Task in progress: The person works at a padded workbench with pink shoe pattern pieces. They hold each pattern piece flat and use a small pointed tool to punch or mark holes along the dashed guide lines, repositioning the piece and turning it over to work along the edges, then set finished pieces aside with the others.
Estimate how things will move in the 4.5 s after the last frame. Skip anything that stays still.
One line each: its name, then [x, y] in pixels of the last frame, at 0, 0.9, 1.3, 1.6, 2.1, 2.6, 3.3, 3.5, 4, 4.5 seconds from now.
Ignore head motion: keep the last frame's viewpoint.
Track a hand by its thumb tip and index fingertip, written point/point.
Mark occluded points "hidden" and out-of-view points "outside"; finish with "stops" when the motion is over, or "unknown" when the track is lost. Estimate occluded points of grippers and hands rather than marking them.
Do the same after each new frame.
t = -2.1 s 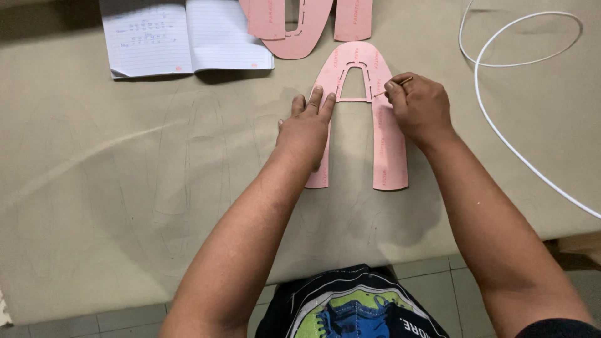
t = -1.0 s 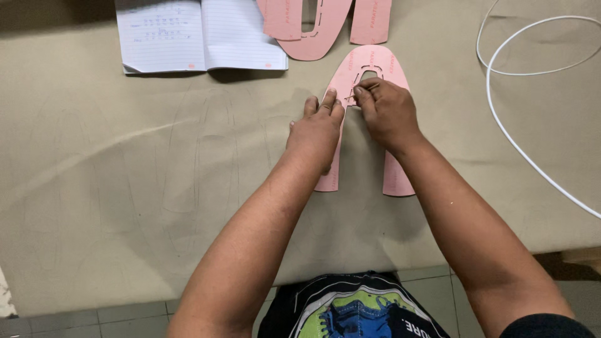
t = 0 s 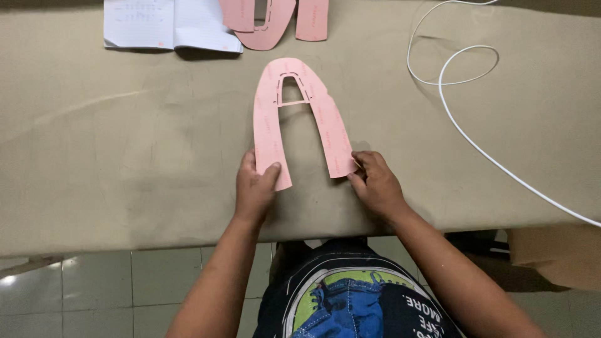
pink U-shaped shoe pattern piece: [295, 103] [411, 173] [407, 172] [407, 170] [404, 168] [405, 168] [403, 171] [403, 170] stops
small thin brass pointed tool: [358, 163] [470, 163] [466, 159] [472, 156] [466, 156] [467, 155] [466, 156] [465, 155] stops
left hand: [277, 166]/[266, 155] [369, 199]/[363, 168] [375, 191]/[370, 159] [373, 186]/[371, 156] [373, 187]/[370, 154] [374, 187]/[369, 154] [372, 188]/[368, 156] [371, 186]/[369, 155] [374, 186]/[370, 153] [375, 185]/[371, 152]
right hand: [353, 176]/[355, 157] [446, 171]/[454, 163] [446, 169]/[454, 166] [449, 164]/[454, 165] [444, 162]/[452, 163] [446, 163]/[455, 166] [443, 165]/[451, 167] [444, 164]/[452, 167] [445, 162]/[453, 165] [447, 161]/[455, 163]

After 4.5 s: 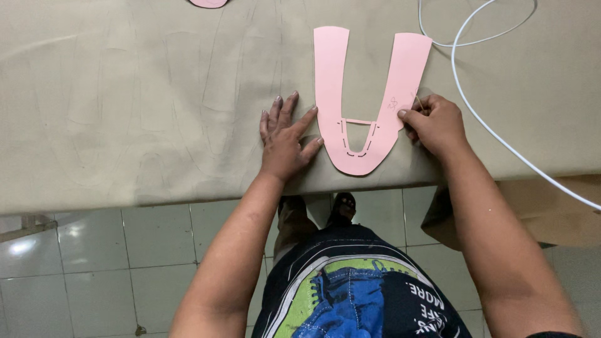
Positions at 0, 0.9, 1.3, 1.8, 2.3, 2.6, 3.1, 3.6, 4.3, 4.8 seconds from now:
pink U-shaped shoe pattern piece: [361, 122] [358, 121] [358, 121] [362, 124] [375, 128] [380, 131] [383, 139] [382, 142] stops
small thin brass pointed tool: [420, 102] [418, 102] [418, 101] [391, 96] [328, 115] [329, 111] [340, 52] [335, 38] [359, 29] [380, 30]
left hand: [324, 141]/[319, 105] [327, 144]/[317, 106] [328, 144]/[317, 105] [335, 160]/[333, 124] [346, 151]/[339, 128] [353, 155]/[348, 130] [359, 153]/[354, 136] [348, 123]/[348, 77] [345, 130]/[345, 78] [337, 131]/[341, 77]
right hand: [401, 114]/[410, 116] [400, 112]/[410, 115] [400, 112]/[412, 116] [382, 98]/[387, 97] [324, 117]/[326, 115] [330, 113]/[330, 114] [328, 60]/[331, 62] [325, 32]/[328, 31] [349, 29]/[349, 28] [368, 28]/[370, 28]

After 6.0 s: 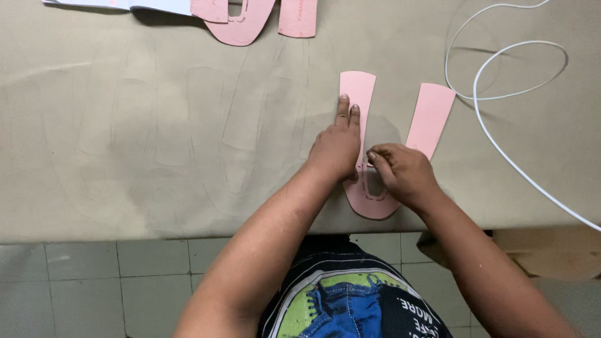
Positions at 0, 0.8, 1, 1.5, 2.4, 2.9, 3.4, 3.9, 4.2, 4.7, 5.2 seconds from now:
small thin brass pointed tool: [377, 154] [379, 163] [380, 161] [382, 168] [397, 177] [374, 194] [414, 158] [410, 165] [409, 167] [409, 155] [419, 134]
left hand: [350, 178]/[352, 106] [352, 172]/[348, 100] [351, 174]/[348, 102] [352, 173]/[348, 101] [351, 176]/[347, 100] [352, 174]/[347, 100] [351, 174]/[346, 101] [351, 175]/[345, 100] [352, 177]/[345, 102] [352, 178]/[346, 104] [348, 148]/[344, 107]
right hand: [372, 155]/[371, 151] [375, 164]/[373, 159] [377, 162]/[375, 157] [376, 170]/[375, 165] [390, 179]/[393, 176] [372, 197]/[373, 192] [409, 159]/[405, 156] [403, 165]/[404, 163] [402, 168]/[404, 164] [406, 152]/[408, 151] [412, 133]/[412, 131]

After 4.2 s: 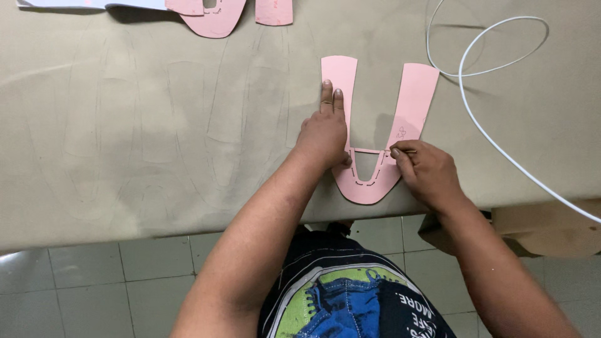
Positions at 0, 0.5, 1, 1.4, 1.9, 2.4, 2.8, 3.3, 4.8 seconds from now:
small thin brass pointed tool: [402, 151] [401, 139] [410, 117] [407, 88] [414, 67] [423, 70] [442, 75] [423, 130] [411, 155]
left hand: [345, 165]/[333, 90] [346, 167]/[334, 92] [340, 137]/[332, 95] [352, 140]/[386, 100] [350, 156]/[389, 105] [348, 158]/[388, 102] [344, 159]/[387, 101] [344, 155]/[387, 101] [364, 164]/[381, 91]
right hand: [395, 153]/[396, 148] [397, 137]/[400, 135] [402, 116]/[403, 115] [405, 85]/[407, 84] [408, 67]/[407, 68] [420, 71]/[418, 70] [437, 74]/[434, 78] [418, 129]/[416, 128] [404, 155]/[404, 151]

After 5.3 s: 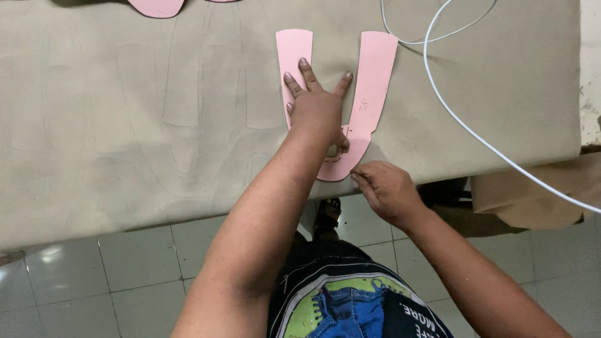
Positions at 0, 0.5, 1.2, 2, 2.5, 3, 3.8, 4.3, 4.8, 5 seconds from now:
small thin brass pointed tool: [361, 175] [347, 181] [322, 166] [350, 173] [301, 131] [351, 111] [329, 136] [331, 124] [335, 138] [335, 150]
left hand: [341, 152]/[349, 73] [341, 148]/[329, 64] [317, 110]/[329, 64] [312, 124]/[315, 88] [344, 166]/[345, 141] [318, 148]/[316, 133] [333, 174]/[313, 131] [332, 172]/[313, 127] stops
right hand: [359, 173]/[359, 168] [345, 185]/[344, 179] [317, 171]/[316, 165] [343, 174]/[344, 171] [303, 131]/[301, 129] [343, 114]/[342, 111] [324, 138]/[326, 134] [324, 128]/[326, 122] [330, 140]/[332, 135] [329, 151]/[330, 147]

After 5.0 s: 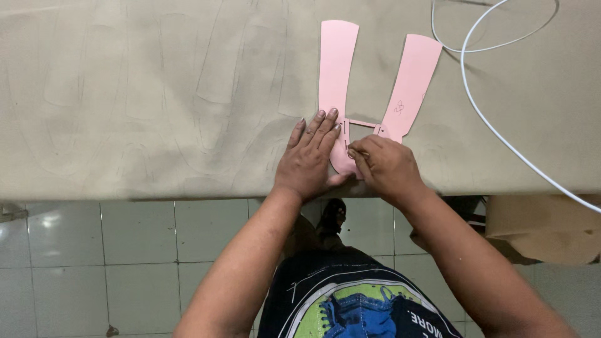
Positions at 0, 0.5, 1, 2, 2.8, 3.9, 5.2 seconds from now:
small thin brass pointed tool: [358, 152] [366, 151] [361, 161] [373, 159] [383, 153] [391, 135] [362, 127]
left hand: [350, 173]/[336, 124] [349, 174]/[335, 124] [349, 174]/[348, 134] [347, 176]/[345, 135] [349, 178]/[347, 135] [349, 178]/[337, 130] [348, 178]/[333, 134]
right hand: [352, 152]/[353, 148] [360, 155]/[360, 149] [358, 163]/[357, 158] [366, 163]/[368, 159] [376, 155]/[378, 151] [383, 138]/[385, 134] [353, 128]/[352, 124]

